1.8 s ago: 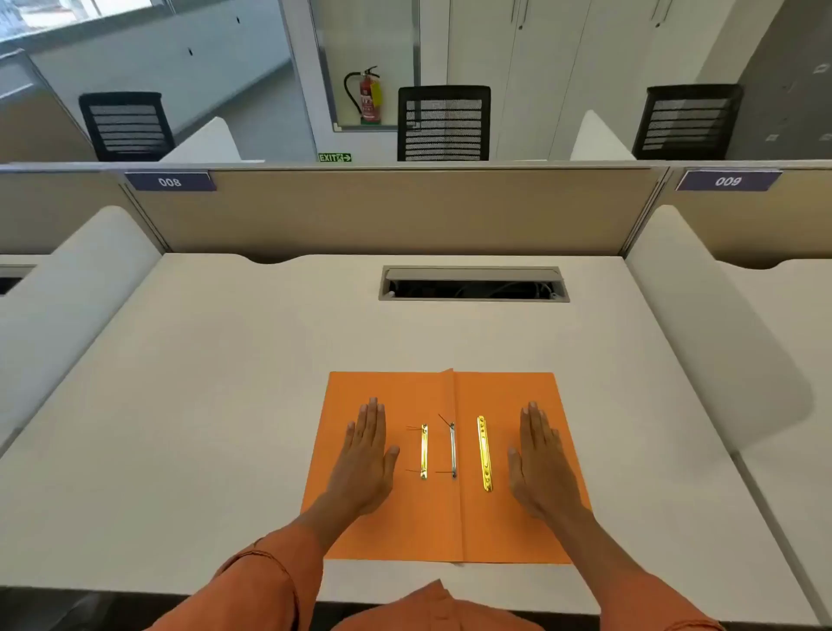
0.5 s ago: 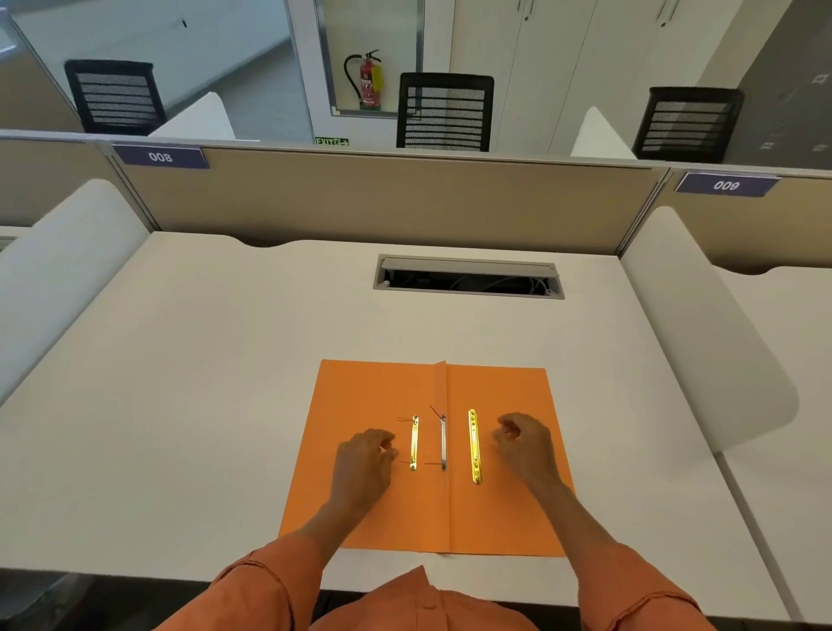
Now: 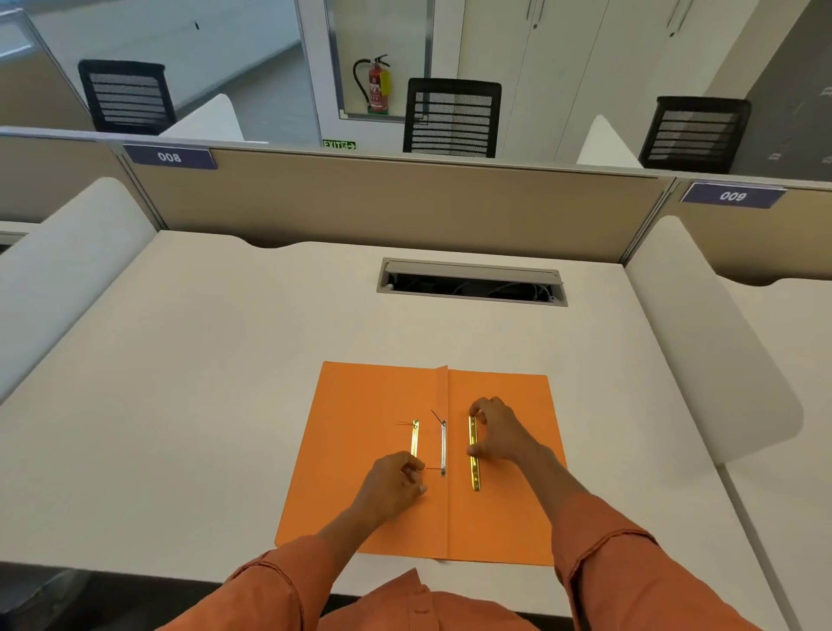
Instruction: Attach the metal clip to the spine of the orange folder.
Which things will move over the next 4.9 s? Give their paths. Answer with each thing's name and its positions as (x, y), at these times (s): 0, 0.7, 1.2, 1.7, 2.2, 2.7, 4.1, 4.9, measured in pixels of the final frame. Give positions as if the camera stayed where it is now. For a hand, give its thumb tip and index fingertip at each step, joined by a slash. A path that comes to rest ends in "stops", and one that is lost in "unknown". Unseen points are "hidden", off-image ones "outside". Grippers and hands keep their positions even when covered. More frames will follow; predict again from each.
gold metal clip bar: (474, 453) (474, 457) (467, 447) (446, 438) (444, 443) (443, 445) (440, 440) (443, 448)
left hand: (415, 488)/(417, 474) (431, 482)/(434, 469) (432, 473)/(438, 471) (430, 471)/(441, 470) (429, 472)/(441, 474) (423, 463)/(430, 455) (434, 427)/(444, 422) (418, 471)/(428, 446)
right hand: (467, 455)/(472, 415) (466, 457)/(476, 419) (471, 442)/(480, 411) (442, 426)/(452, 399) (441, 431)/(449, 404) (440, 433)/(449, 407) (442, 429)/(443, 404) (444, 437)/(445, 414)

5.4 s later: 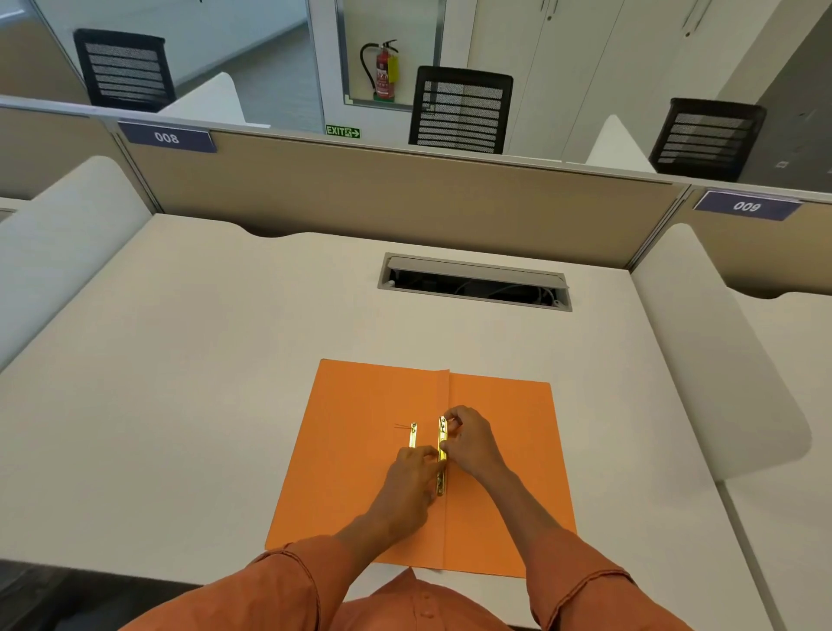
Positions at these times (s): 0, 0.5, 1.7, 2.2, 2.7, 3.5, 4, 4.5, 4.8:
left hand: (430, 492)/(445, 462) (434, 496)/(445, 462) (436, 499)/(444, 462) (436, 499)/(442, 459) (411, 494)/(440, 460) (400, 482)/(441, 460) stops
right hand: (443, 450)/(445, 423) (455, 430)/(453, 430) (449, 415)/(440, 416) (444, 420)/(445, 415) (456, 420)/(453, 421) (440, 490)/(440, 486) (450, 490)/(441, 485) (442, 493)/(438, 487) (442, 491)/(440, 487)

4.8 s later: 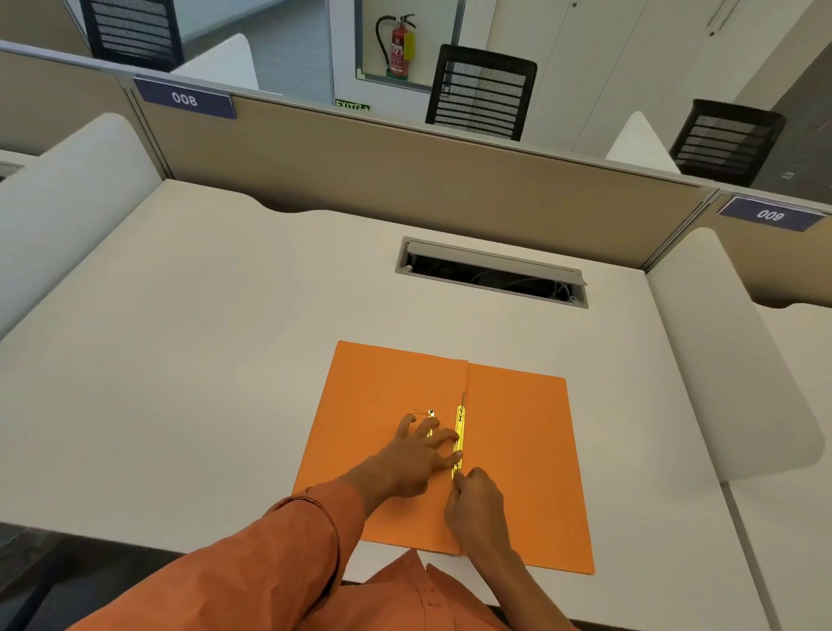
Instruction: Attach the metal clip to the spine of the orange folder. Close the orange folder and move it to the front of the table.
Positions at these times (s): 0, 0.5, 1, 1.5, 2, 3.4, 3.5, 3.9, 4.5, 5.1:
left hand: (422, 470)/(457, 448) (424, 468)/(457, 448) (425, 470)/(457, 448) (424, 475)/(457, 447) (382, 449)/(383, 423) (341, 424)/(328, 423) (338, 427)/(320, 424) (333, 428)/(314, 430) (334, 417)/(313, 422) (335, 390)/(325, 387)
right hand: (460, 478)/(456, 474) (455, 486)/(450, 505) (460, 495)/(455, 487) (459, 503)/(454, 501) (455, 511)/(459, 497) (454, 511)/(462, 493) (454, 512)/(462, 493) (455, 512)/(463, 493) stops

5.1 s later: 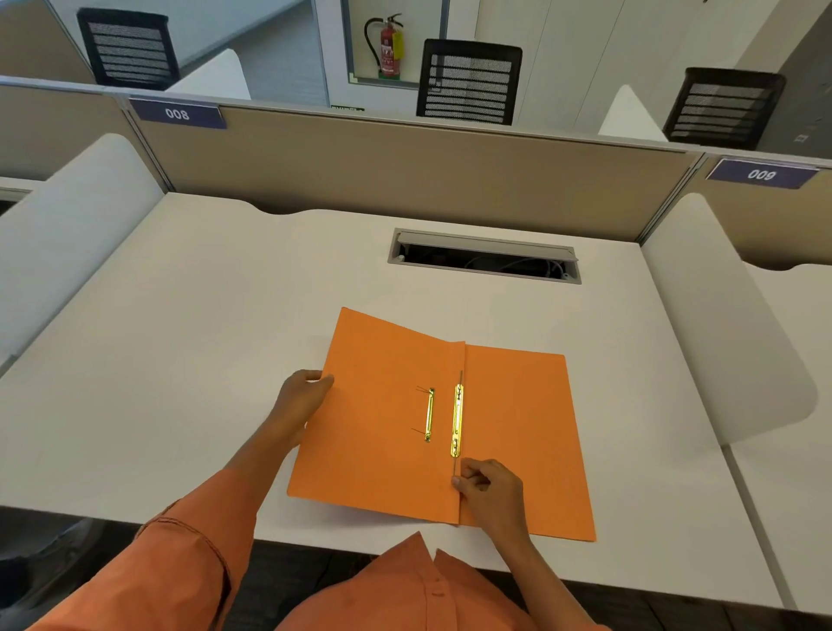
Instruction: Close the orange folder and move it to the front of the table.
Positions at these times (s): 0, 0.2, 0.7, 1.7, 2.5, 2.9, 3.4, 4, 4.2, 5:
orange folder: (446, 427) (451, 425) (503, 431) (519, 435) (520, 438) (517, 434) (481, 371) (366, 275) (342, 261) (326, 245)
left hand: (328, 373)/(320, 372) (339, 359)/(347, 364) (434, 355)/(450, 359) (451, 431)/(442, 439) (462, 463)/(457, 443) (452, 455)/(452, 439) (410, 398)/(410, 381) (297, 297)/(303, 288) (275, 282)/(285, 273) (273, 260)/(289, 253)
right hand: (457, 484)/(463, 467) (481, 464)/(484, 456) (546, 455)/(533, 465) (583, 468)/(587, 462) (578, 493)/(597, 471) (594, 479)/(590, 469) (563, 420)/(551, 402) (433, 303)/(415, 288) (402, 290)/(383, 274) (366, 282)/(357, 262)

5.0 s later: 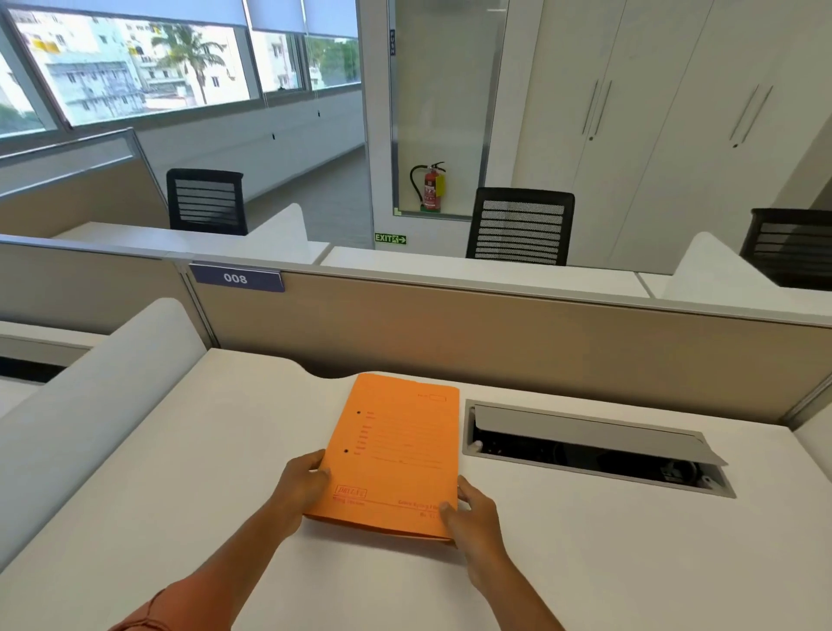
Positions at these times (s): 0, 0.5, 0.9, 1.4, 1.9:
left hand: (322, 467)/(345, 459) (325, 462)/(346, 456) (325, 470)/(347, 463) (379, 465)/(334, 438) (472, 442)/(427, 385)
right hand: (446, 507)/(435, 479) (431, 530)/(443, 476) (426, 521)/(442, 483) (451, 507)/(493, 471) (634, 475)/(648, 429)

